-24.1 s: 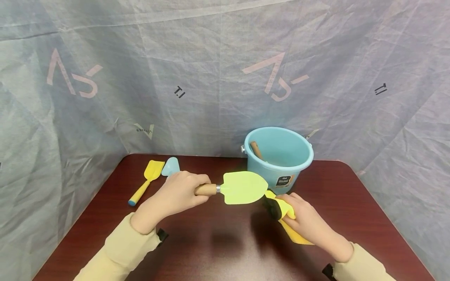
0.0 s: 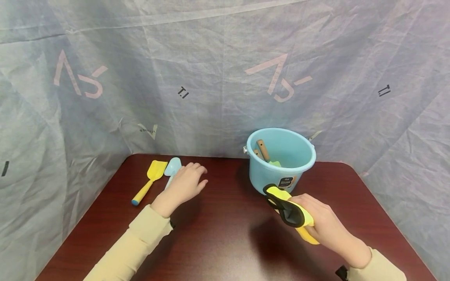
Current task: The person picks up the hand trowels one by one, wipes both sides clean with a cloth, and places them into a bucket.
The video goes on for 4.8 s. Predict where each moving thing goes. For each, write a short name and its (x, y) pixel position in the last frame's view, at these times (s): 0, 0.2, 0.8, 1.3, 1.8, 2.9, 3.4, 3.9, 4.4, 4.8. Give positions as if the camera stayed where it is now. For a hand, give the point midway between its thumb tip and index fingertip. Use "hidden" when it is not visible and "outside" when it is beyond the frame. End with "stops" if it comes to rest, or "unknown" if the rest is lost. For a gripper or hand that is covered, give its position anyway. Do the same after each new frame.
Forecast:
yellow cloth with black trim: (291, 212) (291, 213) (292, 219) (294, 223) (294, 223) (296, 217) (299, 215) (299, 213) (299, 210) (301, 204)
light blue plastic trowel: (172, 175) (172, 175) (172, 175) (172, 176) (173, 175) (172, 176) (175, 171) (180, 166) (190, 163) (201, 169)
left hand: (207, 177) (196, 182) (171, 191) (169, 189) (170, 188) (164, 184) (164, 181) (167, 176) (174, 176) (182, 181)
right hand: (290, 211) (291, 213) (292, 218) (293, 221) (292, 221) (297, 216) (300, 213) (300, 212) (300, 210) (302, 203)

